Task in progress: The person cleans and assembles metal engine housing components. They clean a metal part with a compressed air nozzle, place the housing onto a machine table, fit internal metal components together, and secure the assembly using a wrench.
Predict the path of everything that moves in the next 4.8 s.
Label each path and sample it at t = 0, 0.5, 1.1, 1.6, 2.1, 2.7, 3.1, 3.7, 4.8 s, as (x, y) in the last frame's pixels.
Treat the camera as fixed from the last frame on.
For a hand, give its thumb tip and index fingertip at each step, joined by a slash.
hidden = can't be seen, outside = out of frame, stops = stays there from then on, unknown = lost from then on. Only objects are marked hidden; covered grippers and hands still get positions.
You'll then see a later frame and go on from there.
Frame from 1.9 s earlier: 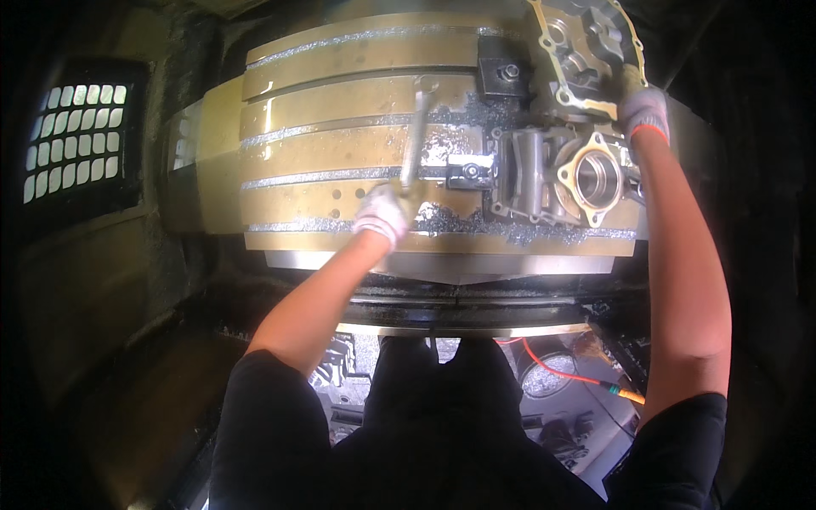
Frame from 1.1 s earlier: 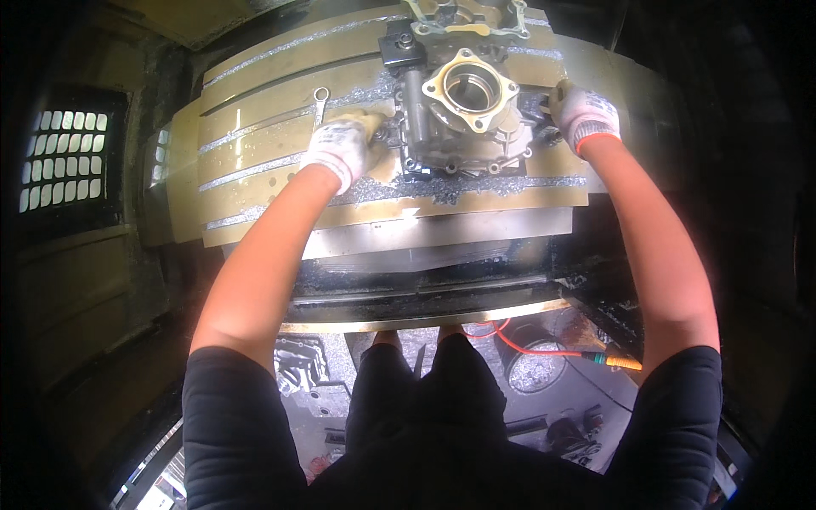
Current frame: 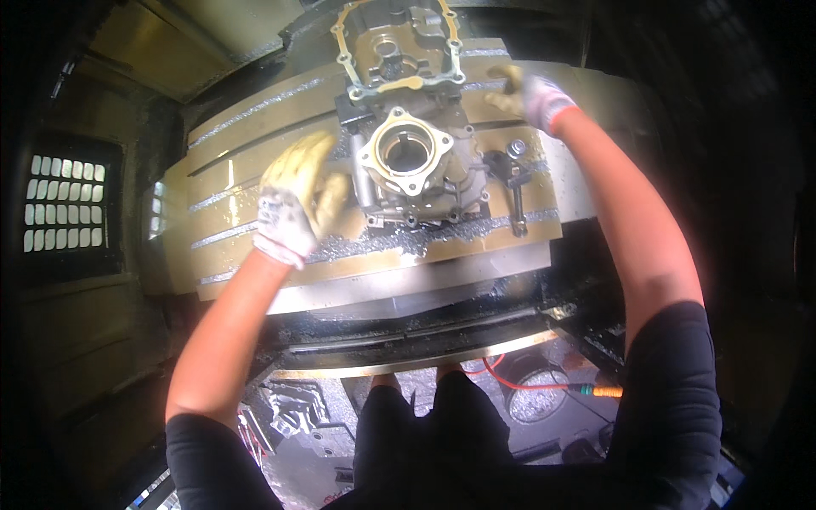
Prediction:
aluminium engine housing: (414, 168) (414, 168) (414, 168) (414, 168) (414, 168) (414, 168) (429, 165) (348, 412) (524, 458)
black rectangular clamp with bolt: (351, 108) (351, 108) (351, 108) (372, 101) (363, 100) (353, 110) stops
left hand: (342, 182)/(331, 139) (428, 188)/(436, 127) (453, 186)/(442, 121) (369, 124)/(359, 91) (350, 134)/(348, 100) (287, 287)/(291, 293) (323, 409)/(323, 409) (296, 373)/(332, 360) (473, 448)/(466, 423)
right hand: (489, 105)/(496, 82) (465, 98)/(461, 88) (425, 37)/outside (427, 52)/(432, 20) (432, 53)/(437, 24) (450, 32)/(483, 4) (450, 147)/(469, 126) (430, 411)/(423, 374) (549, 461)/(537, 454)

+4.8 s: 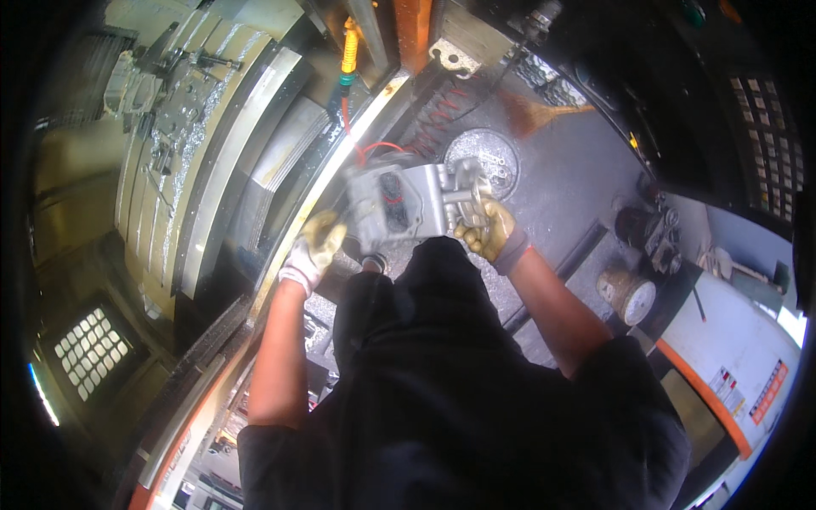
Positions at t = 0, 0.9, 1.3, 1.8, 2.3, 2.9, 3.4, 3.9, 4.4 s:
aluminium engine housing: (411, 204) (476, 165) stops
aluminium engine housing: (131, 84) (131, 84) (131, 84) (125, 84) (105, 98) (151, 155) (236, 16) (145, 138) (216, 160)
left hand: (342, 231)/(328, 215) (291, 403)/(297, 407) (323, 349)/(325, 347) (338, 355)/(352, 357) (317, 323)/(327, 324) (165, 216)/(185, 177) (234, 14)/(214, 47) (127, 194)/(146, 166) (224, 275)/(238, 283)
right hand: (479, 198)/(456, 199) (497, 167)/(487, 169) (356, 152)/(371, 154) (142, 93)/(137, 80) (120, 88)/(112, 79) (167, 173)/(168, 144) (328, 142)/(353, 125) (260, 92)/(234, 149) (283, 147)/(285, 137)

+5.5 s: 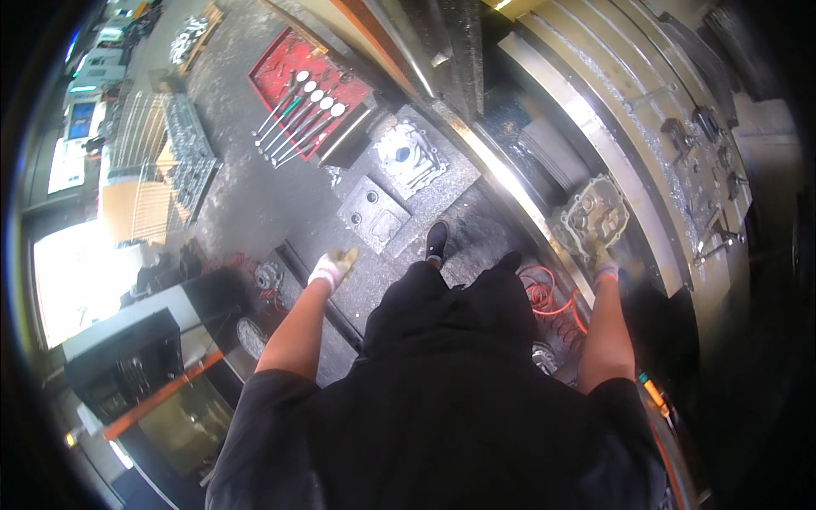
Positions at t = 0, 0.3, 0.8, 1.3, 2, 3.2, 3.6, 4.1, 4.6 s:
aluminium engine housing: (408, 156) (410, 155) (413, 175) (467, 266) (543, 352) (469, 336) (420, 311) (348, 260) (297, 272)
orange air gun with hose: (655, 395) (655, 395) (655, 395) (655, 395) (655, 395) (502, 325) (507, 322) (614, 304) (627, 334)
left hand: (357, 250)/(350, 263) (404, 166)/(397, 178) (410, 193)/(409, 176) (400, 198)/(398, 213) (564, 337)/(546, 344) (504, 330)/(509, 322) (474, 318)/(481, 318) (353, 227)/(354, 239) (296, 247)/(299, 255)
right hand: (597, 237)/(594, 236) (592, 310)/(594, 311) (450, 221)/(467, 199) (504, 293)/(509, 286) (565, 342)/(550, 329) (479, 340)/(496, 328) (484, 357)/(523, 350) (590, 328)/(603, 323) (611, 359)/(609, 351)

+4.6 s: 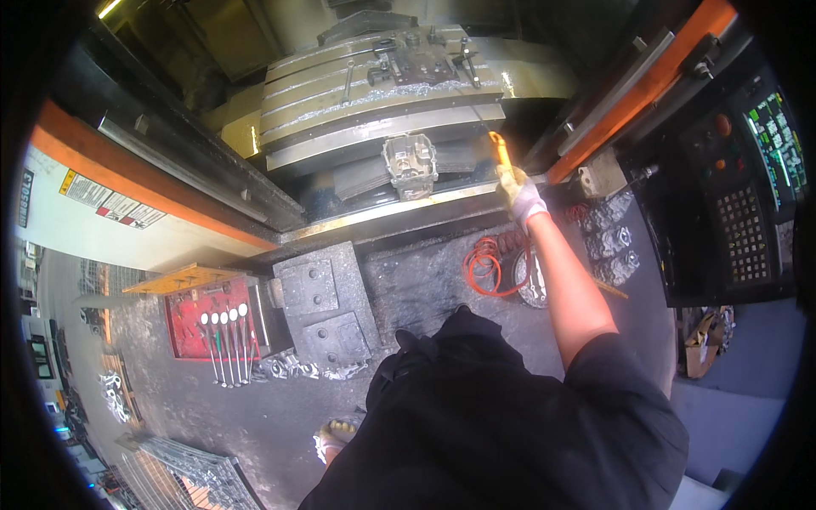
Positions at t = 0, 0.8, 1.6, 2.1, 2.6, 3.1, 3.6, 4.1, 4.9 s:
aluminium engine housing: (342, 433) (336, 396) (362, 429) (367, 435) (336, 420) (343, 431) (342, 417) (333, 406) (371, 433)
orange air gun with hose: (502, 156) (472, 120) (461, 33) (463, 85) (476, 122) (474, 156) (490, 151) (507, 120) (449, 24)
left hand: (323, 424)/(331, 425) (308, 401)/(317, 395) (336, 437)/(342, 429) (343, 446)/(348, 437) (315, 432)/(319, 423) (320, 427)/(326, 421) (316, 423)/(321, 412) (304, 416)/(308, 402) (341, 438)/(345, 428)
right hand: (503, 165)/(503, 169) (479, 124)/(476, 136) (463, 28)/(465, 40) (465, 86)/(461, 104) (469, 128)/(470, 140) (468, 165)/(468, 172) (498, 160)/(493, 169) (514, 123)/(505, 132) (449, 20)/(453, 34)

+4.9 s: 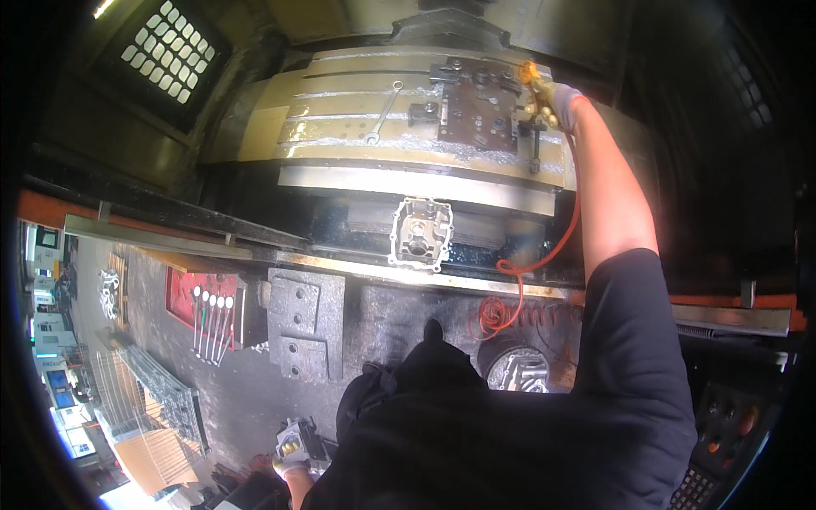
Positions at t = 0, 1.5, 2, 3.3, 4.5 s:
aluminium engine housing: (301, 446) (281, 426) (290, 436) (284, 434) hidden
orange air gun with hose: (532, 80) (450, 327) (439, 304) (489, 298) (446, 253)
left hand: (275, 441)/(283, 432) (254, 424)/(267, 416) (264, 437)/(274, 429) (257, 435)/(271, 430) unknown
right hand: (529, 80)/(529, 101) (445, 348)/(453, 340) (434, 322)/(448, 316) (487, 311)/(491, 324) (443, 264)/(454, 279)

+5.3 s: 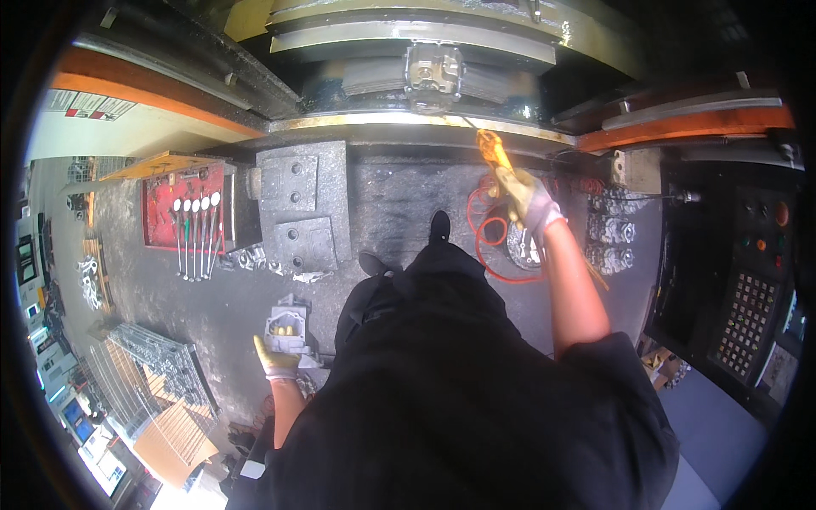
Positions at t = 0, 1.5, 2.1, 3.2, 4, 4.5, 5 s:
aluminium engine housing: (289, 331) (239, 324) (233, 339) (280, 316) (325, 190) (332, 67) (344, 50)
orange air gun with hose: (493, 153) (398, 229) (342, 229) (435, 192) (598, 149) (621, 105) (621, 105)
left hand: (255, 334)/(275, 325) (216, 341)/(225, 328) (206, 357)/(212, 339) (239, 322)/(254, 313) (322, 169)/(313, 181) (363, 84)/(351, 99) (364, 73)/(354, 75)
right hand: (497, 174)/(496, 181) (406, 216)/(427, 231) (359, 236)/(384, 239) (436, 206)/(453, 210) (588, 148)/(580, 136) (602, 122)/(605, 136) (362, 63)/(373, 64)

